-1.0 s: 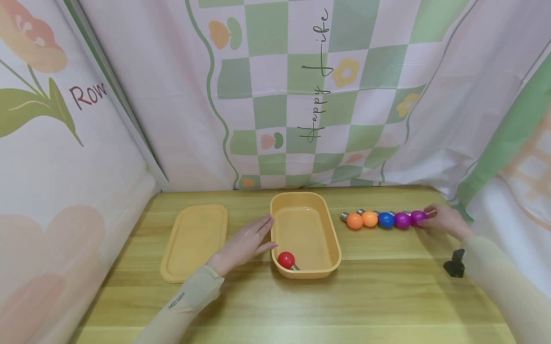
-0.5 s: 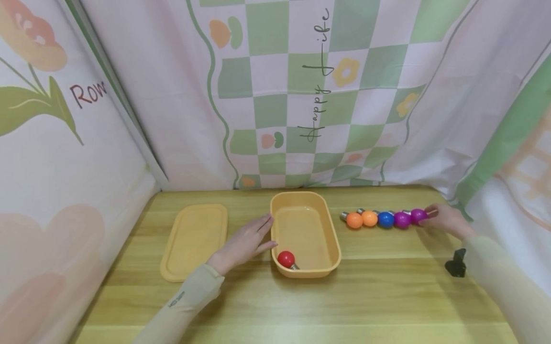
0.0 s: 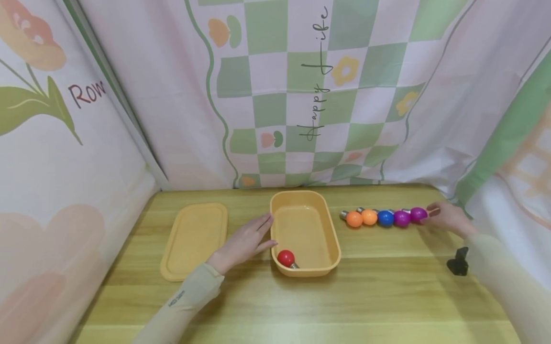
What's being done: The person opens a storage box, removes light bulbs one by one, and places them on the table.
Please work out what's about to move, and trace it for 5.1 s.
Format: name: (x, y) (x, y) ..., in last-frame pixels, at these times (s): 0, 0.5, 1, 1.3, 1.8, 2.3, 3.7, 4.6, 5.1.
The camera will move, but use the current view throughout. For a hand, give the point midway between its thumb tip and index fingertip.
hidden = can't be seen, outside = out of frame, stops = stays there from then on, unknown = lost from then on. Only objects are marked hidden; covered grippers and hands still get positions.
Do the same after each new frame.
red light bulb: (287, 258) (287, 258) (287, 258) (287, 258) (287, 258) (287, 258) (296, 249) (331, 218) (361, 217)
right hand: (437, 215) (428, 204) (388, 205) (363, 213) (328, 233) (309, 248) (310, 251) (344, 220) (375, 218)

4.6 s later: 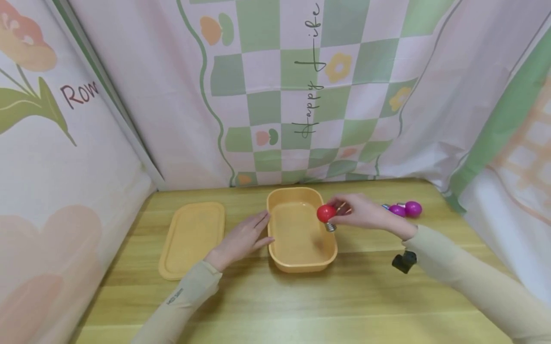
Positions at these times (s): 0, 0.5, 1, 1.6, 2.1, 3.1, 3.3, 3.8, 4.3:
red light bulb: (326, 214) (357, 213) (375, 217) (389, 225) (396, 228) stops
right hand: (340, 216) (370, 214) (387, 217) (403, 226) (412, 228) (410, 229) (411, 229) (414, 229) (416, 228)

